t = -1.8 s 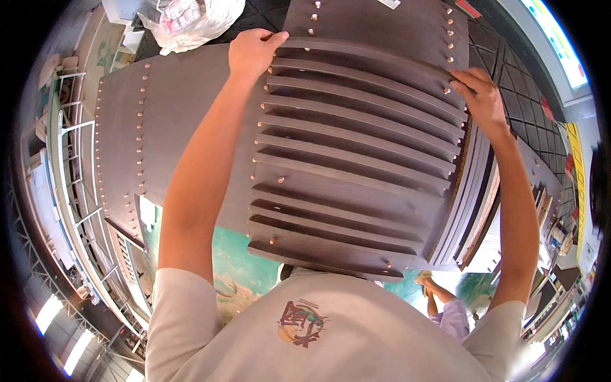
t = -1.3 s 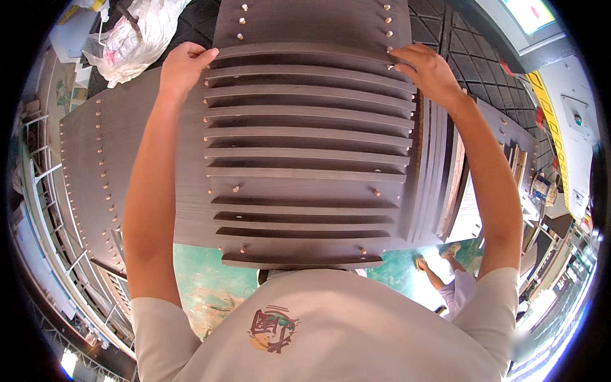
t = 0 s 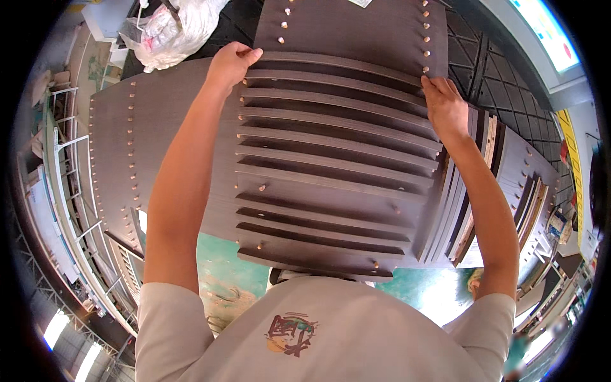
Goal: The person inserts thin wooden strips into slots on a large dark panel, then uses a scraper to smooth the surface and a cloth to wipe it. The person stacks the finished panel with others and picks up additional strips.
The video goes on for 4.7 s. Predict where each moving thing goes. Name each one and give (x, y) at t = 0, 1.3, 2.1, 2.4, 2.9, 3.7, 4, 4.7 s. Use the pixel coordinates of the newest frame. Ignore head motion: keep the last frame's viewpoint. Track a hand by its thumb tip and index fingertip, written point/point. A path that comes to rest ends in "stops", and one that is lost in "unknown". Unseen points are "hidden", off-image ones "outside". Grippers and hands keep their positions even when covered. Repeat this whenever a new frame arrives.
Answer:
thin dark wooden strip: (344, 62) (367, 70) (356, 66) stops
thin dark wooden strip: hidden hidden (473, 165) (464, 161) (422, 120) (352, 36) (352, 33) (344, 42)
left hand: (262, 51)/(251, 53) (252, 52)/(251, 57) (250, 47)/(247, 54) (238, 53)/(235, 54) (258, 122)/(254, 97) (264, 20)/(259, 25) (266, 23)/(260, 26) (261, 30)/(252, 34)
right hand: (428, 92)/(424, 82) (318, 44)/(330, 72) (460, 203)/(468, 194) (455, 206)/(464, 196) (463, 174)/(460, 160) (444, 62)/(441, 59) (441, 53)/(437, 49) (435, 66)/(429, 58)

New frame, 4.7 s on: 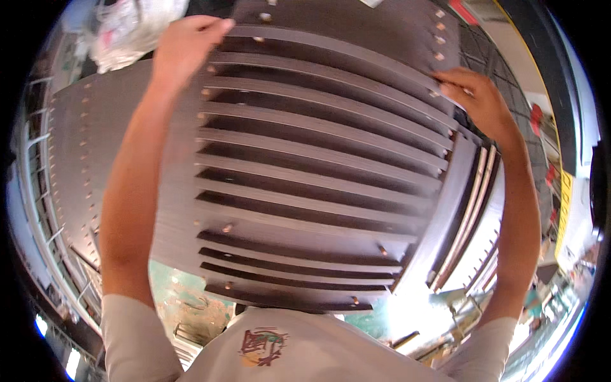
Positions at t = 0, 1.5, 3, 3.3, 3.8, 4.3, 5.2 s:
thin dark wooden strip: (339, 46) (347, 55) (351, 58) stops
thin dark wooden strip: (465, 218) (465, 218) (469, 199) (481, 199) (354, 101) (348, 12) (345, 16)
left hand: (233, 22)/(221, 27) (243, 29)/(231, 26) (221, 31)/(217, 30) (224, 31)/(216, 26) (284, 57)/(292, 34) outside (256, 2)/(244, 4)
right hand: (445, 90)/(438, 78) (440, 103)/(435, 87) (462, 210)/(469, 208) (472, 210)/(474, 201) (396, 157)/(388, 139) (451, 73)/(454, 64) (438, 54)/(437, 43)

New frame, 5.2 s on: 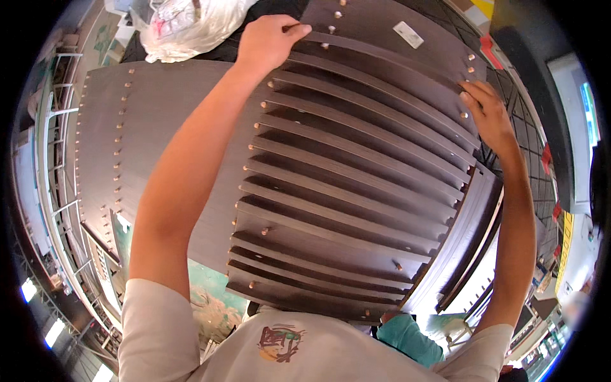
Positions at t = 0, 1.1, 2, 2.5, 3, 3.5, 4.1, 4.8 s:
thin dark wooden strip: (391, 57) (394, 66) (390, 80) (393, 70) (392, 72) (383, 70) (392, 78) (380, 90)
left hand: (310, 28)/(297, 27) (302, 35)/(287, 32) (288, 46)/(283, 43) (296, 26)/(284, 37) (301, 28)/(289, 40) (308, 31)/(293, 48) (290, 27)/(284, 45) (290, 23)/(275, 41)
right hand: (463, 95)/(463, 83) (470, 118)/(467, 106) (478, 134)/(479, 129) (482, 121)/(478, 120) (480, 116)/(484, 117) (432, 42)/(435, 71) (423, 98)/(411, 127) (419, 269)/(434, 260)

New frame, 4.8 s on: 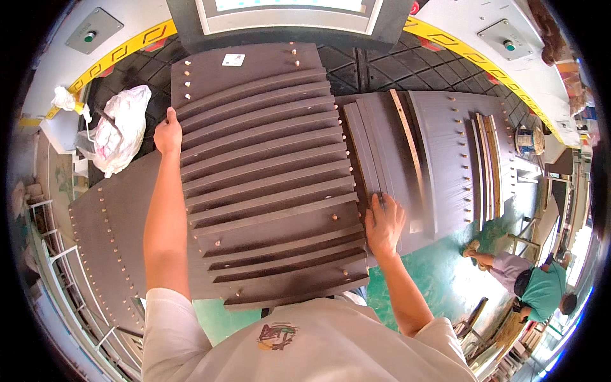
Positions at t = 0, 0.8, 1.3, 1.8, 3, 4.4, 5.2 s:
thin dark wooden strip: (378, 158) (379, 159) (403, 159) (303, 108) (241, 84) (242, 93) (241, 95)
left hand: (171, 107)/(173, 122) (272, 99)/(261, 85) (279, 113)/(268, 98) (228, 84)/(233, 82) (177, 115)/(172, 117) (173, 113)/(168, 122) (174, 117)/(168, 122)
right hand: (371, 212)/(377, 196) (389, 204)/(400, 196) (408, 193)/(411, 189) (360, 138)/(357, 123) (306, 66)/(304, 57) (318, 80)/(309, 73) (313, 84)/(305, 77)

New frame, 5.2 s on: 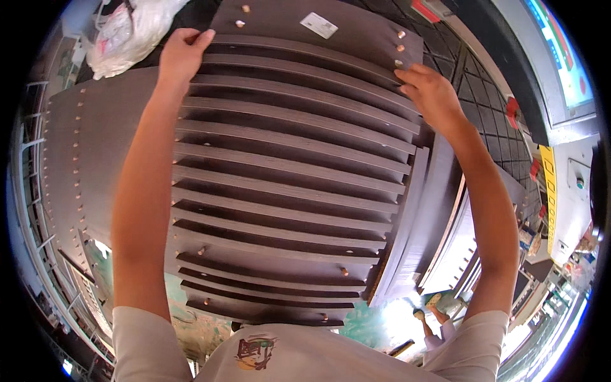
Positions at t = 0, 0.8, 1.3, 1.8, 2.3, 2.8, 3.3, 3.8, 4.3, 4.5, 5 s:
thin dark wooden strip: (307, 48) (323, 59) (319, 56) (314, 51) stops
thin dark wooden strip: (425, 215) (425, 215) (425, 215) (433, 210) (422, 165) (321, 36) (329, 17) (322, 19) (314, 27) stops
left hand: (214, 31)/(202, 35) (213, 36)/(213, 39) (211, 31)/(206, 39) (210, 30)/(206, 38) (318, 30)/(320, 25) outside (239, 1)/(220, 14) (233, 7)/(214, 16) (224, 11)/(210, 19) (222, 13)/(211, 18) (223, 13)/(215, 22)
right hand: (406, 89)/(401, 76) (228, 0)/(241, 24) (465, 79)/(457, 105) (419, 223)/(430, 219) (426, 206)/(431, 190) (425, 110)/(423, 97) (421, 48)/(420, 45) (413, 50)/(410, 42) (409, 62)/(407, 49) (410, 68)/(404, 52) (411, 72)/(403, 56)

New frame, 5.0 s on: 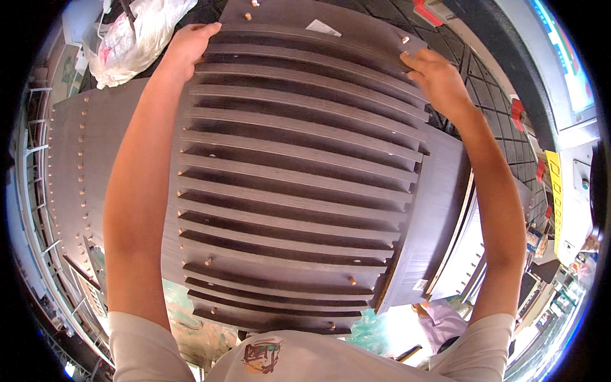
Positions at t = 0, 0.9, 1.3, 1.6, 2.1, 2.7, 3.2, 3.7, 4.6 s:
thin dark wooden strip: (315, 35) (308, 42) (328, 46) (332, 46) (324, 43) stops
thin dark wooden strip: (409, 237) (409, 237) (409, 237) (409, 237) (415, 235) (420, 224) (412, 196) (342, 118) (346, 136)
left hand: (220, 22)/(213, 31) (229, 24)/(224, 39) (231, 21)/(224, 39) (225, 21)/(212, 42) (225, 20)/(207, 39) (205, 21)/(182, 16) (373, 176)/(390, 126) (206, 49)/(209, 59) (184, 126)/(178, 96)
right hand: (413, 75)/(404, 59) outside/(364, 21) outside/(248, 20) (454, 152)/(451, 154) (399, 245)/(412, 239) (405, 243)/(420, 235) (424, 234)/(438, 211) (454, 188)/(454, 174) (471, 184)/(486, 172)

